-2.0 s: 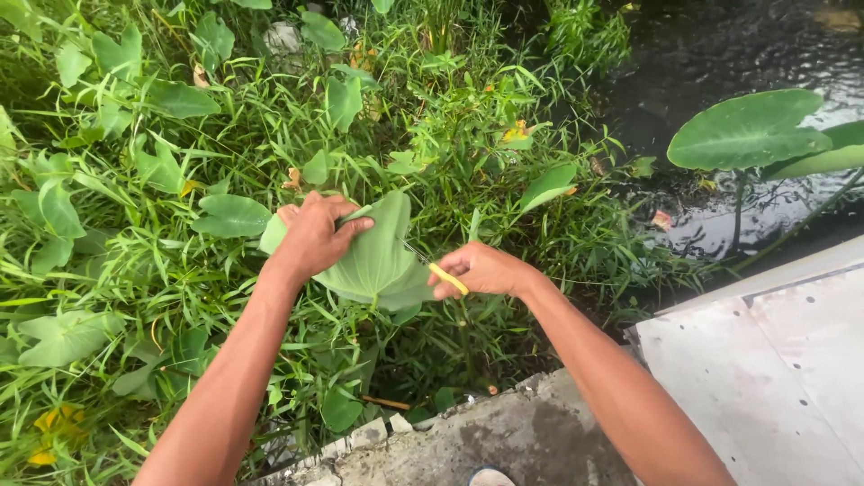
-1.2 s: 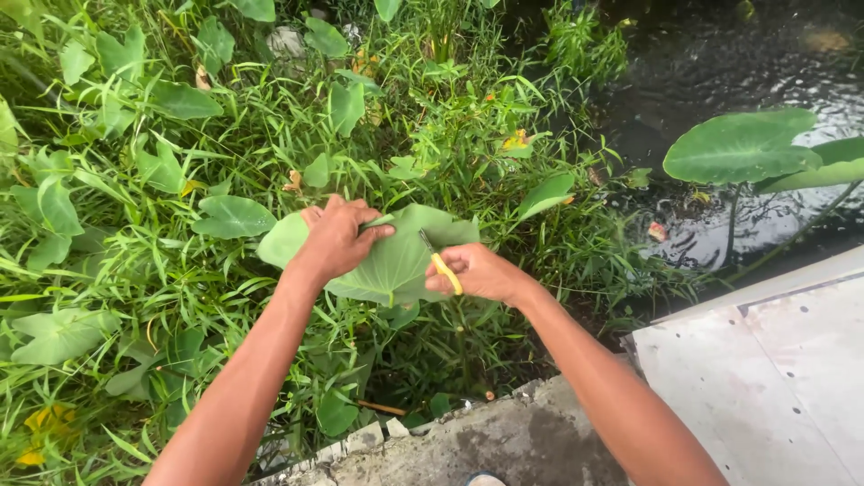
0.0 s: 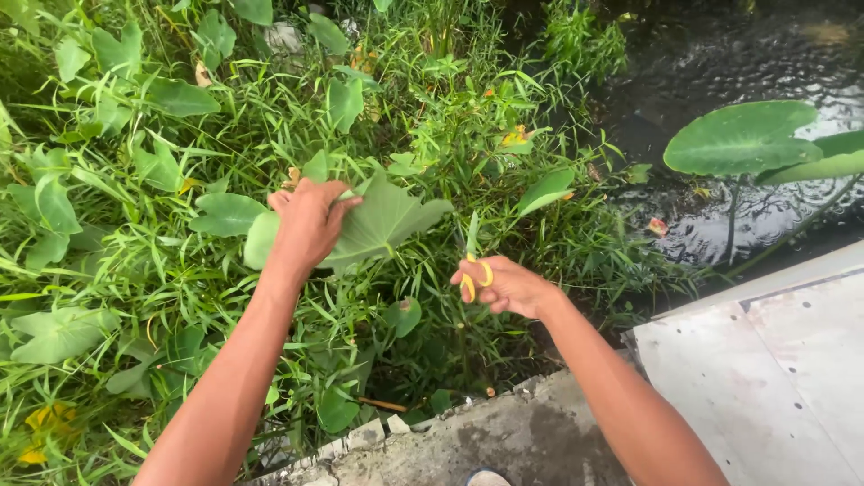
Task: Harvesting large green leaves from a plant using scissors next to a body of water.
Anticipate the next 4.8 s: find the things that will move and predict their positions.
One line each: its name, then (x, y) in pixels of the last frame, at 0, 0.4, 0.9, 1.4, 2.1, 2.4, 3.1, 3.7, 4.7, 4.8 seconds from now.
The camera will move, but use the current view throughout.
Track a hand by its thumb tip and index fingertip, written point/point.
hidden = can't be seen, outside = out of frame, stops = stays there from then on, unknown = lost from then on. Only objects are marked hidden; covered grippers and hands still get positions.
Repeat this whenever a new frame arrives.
large green taro leaf: (365, 225) (371, 248) (388, 237) (402, 248) (371, 246) (364, 254) (363, 271) (354, 265) (352, 275) (351, 280)
yellow-handled scissors: (471, 265) (454, 278) (446, 241) (475, 213) (456, 254) (453, 263) (442, 257) (437, 265) (428, 262) (424, 264)
left hand: (356, 206)/(352, 209) (362, 230)/(374, 233) (381, 236)/(386, 231) (382, 258)/(321, 217) (327, 191)/(331, 200) (328, 197)/(332, 205) (344, 208)/(342, 221) (340, 211)/(341, 226) (362, 242)/(350, 237) (362, 241)/(351, 240)
right hand: (456, 262)/(453, 283) (435, 273)/(440, 293) (428, 214)/(429, 231) (449, 236)/(462, 217) (426, 281)/(439, 264) (442, 297)/(458, 271) (434, 287)/(455, 279) (429, 297)/(444, 286) (416, 297)/(429, 287) (411, 299)/(424, 285)

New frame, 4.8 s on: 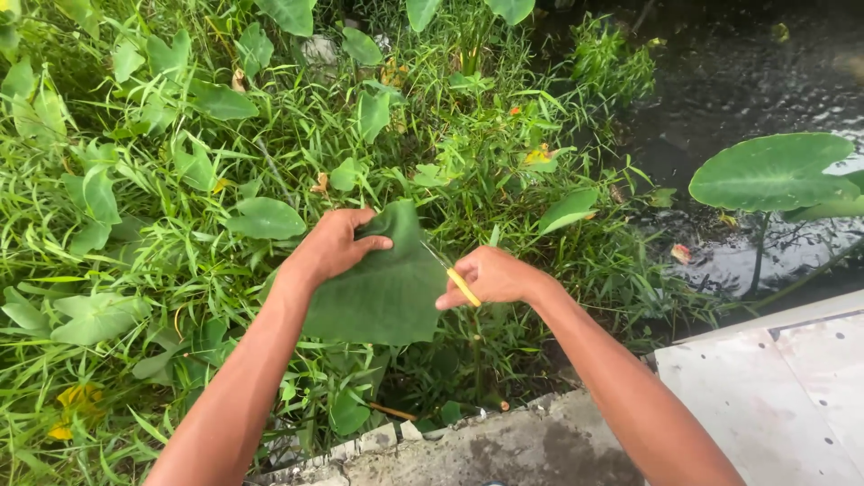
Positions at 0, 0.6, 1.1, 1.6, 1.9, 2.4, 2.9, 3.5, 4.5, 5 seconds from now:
large green taro leaf: (378, 283) (378, 309) (372, 327) (350, 333) (355, 360) (339, 302) (339, 244) (275, 221) (355, 290) (364, 277)
yellow-handled scissors: (451, 273) (443, 267) (439, 272) (442, 286) (417, 273) (438, 274) (431, 311) (426, 307) (454, 286) (454, 276)
left hand: (392, 247)/(380, 245) (402, 251)/(392, 253) (402, 277)/(397, 274) (378, 282)/(369, 282) (389, 304)/(383, 301) (334, 242)/(318, 248) (269, 192)/(266, 206) (332, 240)/(312, 228) (340, 240)/(337, 233) (350, 232)/(345, 225)
right hand: (437, 306)/(449, 293) (429, 296)/(443, 292) (426, 300)/(439, 299) (433, 311)/(442, 315) (406, 295)/(407, 305) (420, 298)/(432, 299) (410, 332)/(422, 331) (402, 327)/(415, 325) (441, 319)/(464, 304) (445, 306)/(466, 298)

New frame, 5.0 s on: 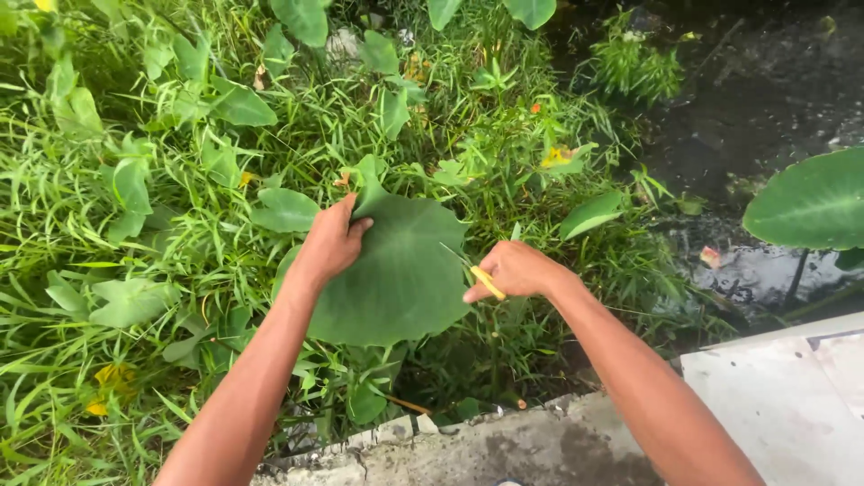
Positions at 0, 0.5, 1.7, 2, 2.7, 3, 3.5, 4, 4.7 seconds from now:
large green taro leaf: (386, 270) (389, 278) (403, 296) (403, 299) (393, 332) (374, 338) (392, 249) (390, 225) (392, 208)
yellow-handled scissors: (475, 271) (487, 267) (467, 263) (459, 262) (449, 265) (442, 271) (483, 252) (495, 230) (439, 282)
left hand: (373, 225)/(368, 218) (386, 238)/(372, 230) (410, 245)/(403, 237) (413, 252)/(404, 246) (418, 285)/(402, 274) (403, 290)/(393, 271) (381, 219)/(370, 211) (326, 186)/(328, 184) (358, 182)/(307, 166)
right hand: (465, 301)/(486, 294) (476, 299)/(492, 286) (455, 291)/(469, 281) (445, 291)/(461, 283) (435, 298)/(449, 288) (427, 299)/(445, 293) (453, 269)/(473, 246) (458, 239)/(469, 226) (420, 305)/(429, 303)

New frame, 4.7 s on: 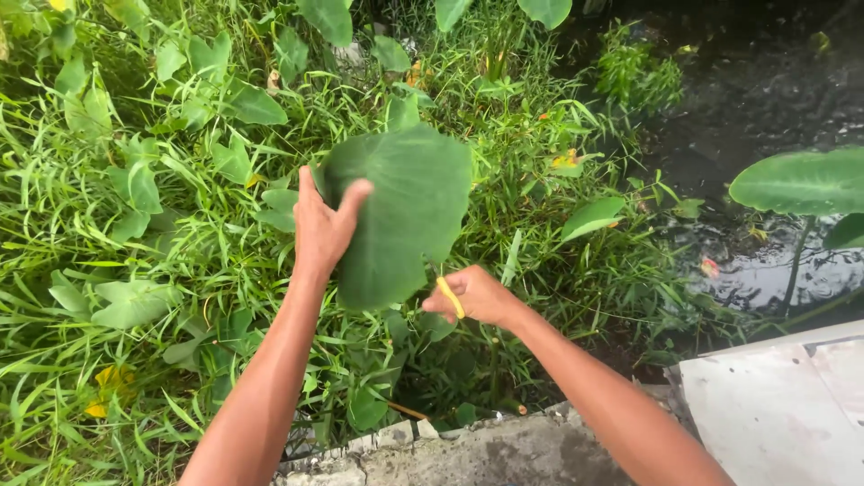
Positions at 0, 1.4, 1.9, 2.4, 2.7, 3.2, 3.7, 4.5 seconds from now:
large green taro leaf: (398, 213) (522, 224) (556, 260) (551, 237) (550, 230) (556, 267) (597, 282) (583, 290)
yellow-handled scissors: (443, 286) (537, 259) (574, 263) (564, 280) (564, 268) (591, 269) (630, 306) (630, 299)
left hand: (365, 187)/(315, 170) (508, 206)/(485, 175) (551, 243)/(535, 213) (532, 220)/(512, 193) (532, 213)/(510, 189) (557, 250)/(543, 225) (589, 267)/(577, 243) (573, 270)/(561, 244)
right hand: (424, 308)/(433, 307) (512, 268)/(529, 292) (550, 261)/(552, 282) (542, 279)/(549, 301) (540, 272)/(545, 292) (567, 266)/(567, 289) (609, 299)/(603, 321) (609, 282)/(597, 306)

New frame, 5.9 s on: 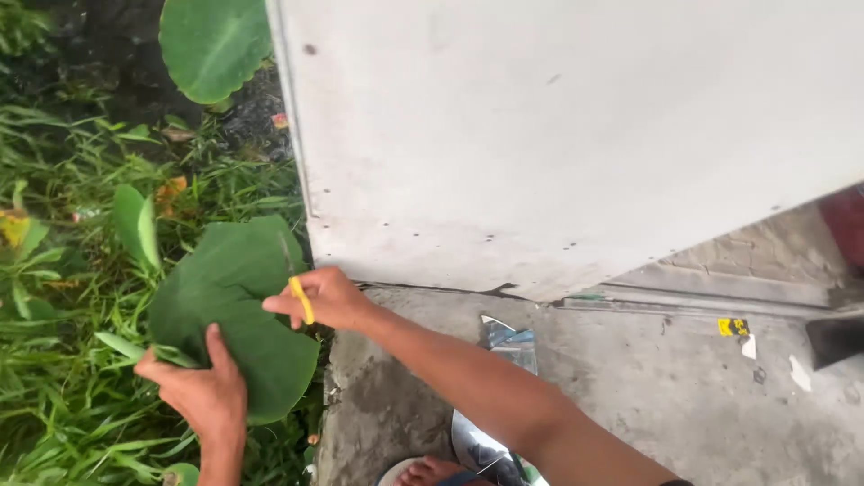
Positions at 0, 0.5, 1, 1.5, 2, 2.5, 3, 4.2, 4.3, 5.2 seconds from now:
large green taro leaf: (236, 311) (177, 349) (107, 485) outside outside outside outside outside outside outside
yellow-handled scissors: (296, 285) (274, 360) (155, 448) (85, 463) (145, 447) (132, 468) (114, 452) (113, 456) (123, 470) outside
left hand: (211, 328)/(168, 349) (144, 379)/(55, 420) outside outside outside outside outside outside outside outside
right hand: (271, 306)/(281, 316) (253, 394)/(295, 373) outside/(191, 468) outside/(128, 476) outside/(170, 464) outside/(177, 465) outside/(148, 462) outside/(118, 474) outside/(135, 483) outside

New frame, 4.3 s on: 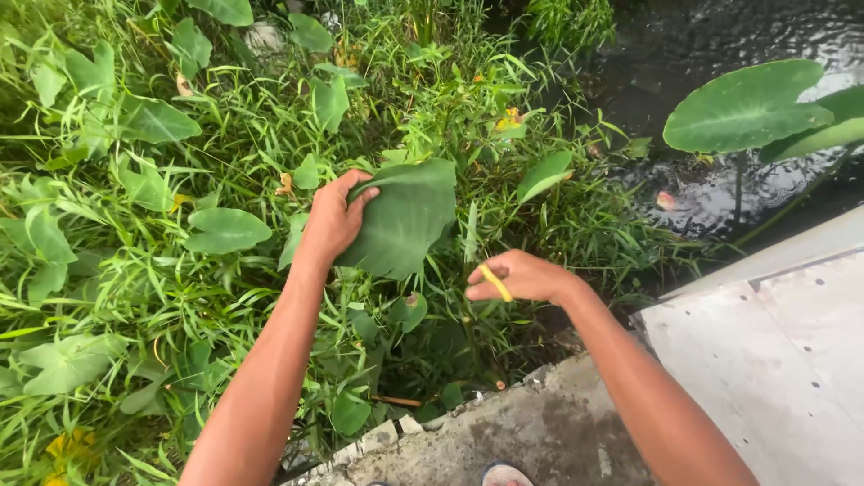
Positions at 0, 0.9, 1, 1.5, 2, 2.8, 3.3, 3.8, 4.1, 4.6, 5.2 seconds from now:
large green taro leaf: (398, 216) (412, 225) (413, 235) (418, 248) (423, 258) (416, 275) (414, 291) (396, 201) (421, 209) (436, 228) (419, 242)
yellow-handled scissors: (486, 273) (471, 268) (465, 262) (466, 257) (471, 256) (471, 270) (466, 243) (486, 268) (459, 270) (457, 256) (461, 250)
left hand: (379, 188)/(382, 187) (398, 202)/(397, 203) (406, 206)/(405, 209) (418, 223)/(416, 223) (427, 237)/(422, 216) (425, 249)/(433, 217) (423, 264)/(426, 242) (366, 178)/(378, 182) (417, 195)/(394, 176) (428, 219)/(414, 190) (434, 228)/(420, 193)
right hand: (465, 295)/(470, 283) (451, 292)/(463, 294) (443, 286)/(456, 290) (445, 281)/(465, 286) (451, 276)/(471, 286) (457, 281)/(470, 300) (440, 244)/(448, 259) (462, 276)/(463, 278) (434, 287)/(438, 284) (434, 272)/(448, 279) (437, 264)/(451, 277)

